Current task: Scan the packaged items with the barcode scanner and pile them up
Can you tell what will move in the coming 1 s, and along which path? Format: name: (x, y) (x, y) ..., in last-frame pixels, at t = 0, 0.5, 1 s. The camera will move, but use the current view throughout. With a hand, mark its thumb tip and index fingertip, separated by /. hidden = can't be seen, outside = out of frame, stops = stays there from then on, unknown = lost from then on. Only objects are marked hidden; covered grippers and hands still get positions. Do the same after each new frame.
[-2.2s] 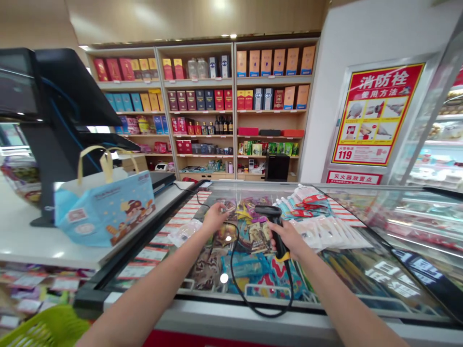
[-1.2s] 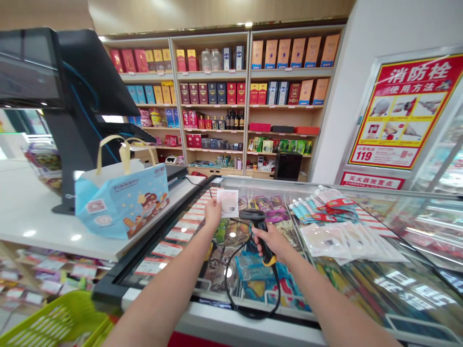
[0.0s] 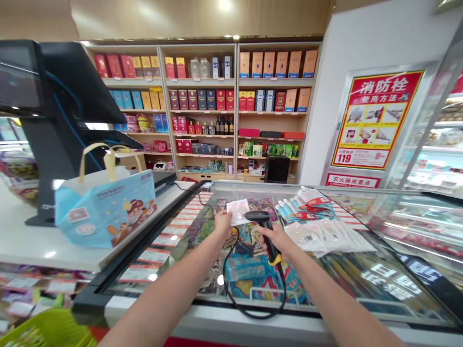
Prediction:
black and yellow barcode scanner: (265, 230) (323, 237) (327, 247)
flat white packet: (238, 212) (297, 231) (302, 235)
left hand: (234, 212)/(233, 212) (287, 233)/(280, 218) (294, 236)/(288, 226)
right hand: (256, 228)/(261, 234) (310, 233)/(317, 237) (312, 239)/(319, 254)

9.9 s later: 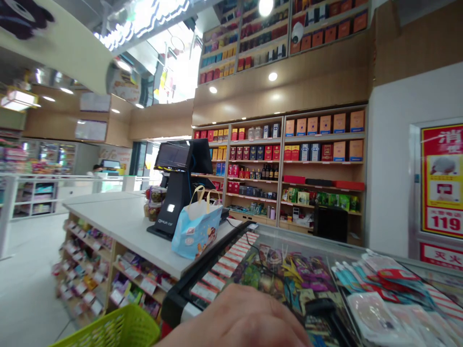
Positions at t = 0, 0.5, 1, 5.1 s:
light blue cartoon tote bag: (198, 229) (198, 229) (198, 229) (211, 224)

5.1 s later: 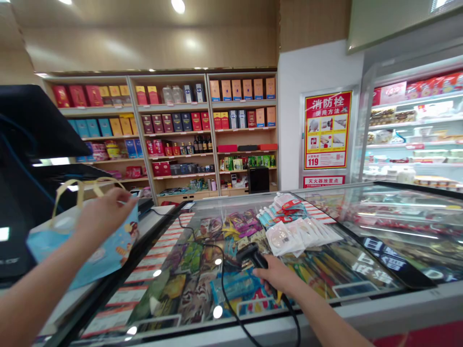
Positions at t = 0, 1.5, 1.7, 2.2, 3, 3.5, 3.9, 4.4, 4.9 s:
black and yellow barcode scanner: (258, 260) (325, 226) (325, 228) (326, 228) (285, 227) (287, 228) (288, 228) (279, 235) (225, 236)
flat white packet: (281, 238) (282, 230) (282, 231) (278, 227) (256, 209) (255, 210) (256, 210) (248, 214) (164, 235)
left hand: (152, 206)/(147, 208) (285, 241)/(271, 227) (283, 240)/(272, 225) (276, 236)/(270, 231) (253, 211)/(251, 214) (253, 212)/(250, 214) (252, 212)/(251, 214) (245, 214)/(243, 216) (162, 232)/(160, 237)
right hand: (253, 271)/(258, 270) (314, 228)/(320, 231) (313, 229)/(321, 232) (315, 229)/(323, 230) (277, 231)/(283, 231) (277, 232)/(284, 232) (278, 232)/(283, 231) (269, 237)/(278, 240) (214, 243)/(224, 242)

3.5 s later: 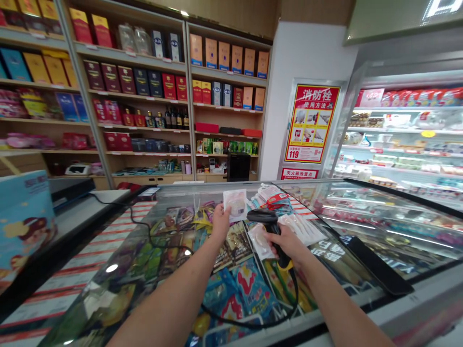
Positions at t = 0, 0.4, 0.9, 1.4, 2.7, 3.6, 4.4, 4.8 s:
black and yellow barcode scanner: (272, 229) (274, 229) (263, 237) (192, 242) (194, 240) (283, 225) (261, 230) (260, 231)
flat white packet: (235, 204) (236, 205) (226, 209) (94, 240) (94, 247) (86, 250) stops
flat white packet: (261, 242) (261, 242) (261, 242) (261, 242) (261, 242) (260, 226) (223, 213) (223, 213)
left hand: (232, 206)/(228, 208) (231, 206)/(229, 208) (222, 208)/(219, 210) (92, 233)/(90, 241) (97, 248)/(99, 245) (254, 234)/(248, 226) (212, 212)/(210, 212) (212, 213)/(210, 213)
right hand: (261, 234)/(268, 234) (262, 234)/(267, 233) (251, 240)/(260, 242) (174, 253)/(190, 250) (180, 251)/(193, 246) (272, 227)/(277, 225) (250, 236)/(258, 234) (250, 237)/(258, 237)

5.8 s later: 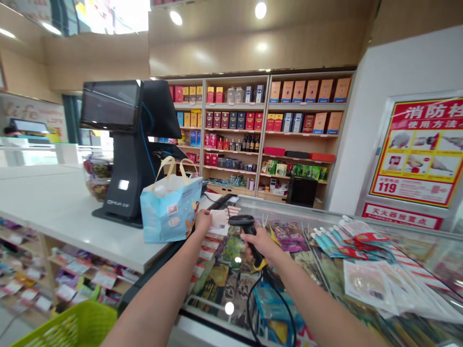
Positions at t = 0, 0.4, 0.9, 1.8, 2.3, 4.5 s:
black and yellow barcode scanner: (249, 233) (247, 235) (266, 234) (360, 245) (362, 248) (257, 234)
flat white packet: (218, 222) (216, 226) (207, 222) (207, 222) (207, 222) hidden
flat white packet: (365, 282) (365, 282) (365, 282) (351, 271) (318, 226) (222, 215)
left hand: (209, 216)/(209, 215) (205, 217)/(209, 215) (232, 214)/(234, 212) (343, 276)/(335, 264) (301, 231)/(301, 231) (211, 215)/(213, 216)
right hand: (238, 236)/(245, 234) (237, 237)/(242, 234) (255, 237)/(262, 237) (347, 242)/(353, 248) (347, 245)/(354, 249) (248, 233)/(254, 236)

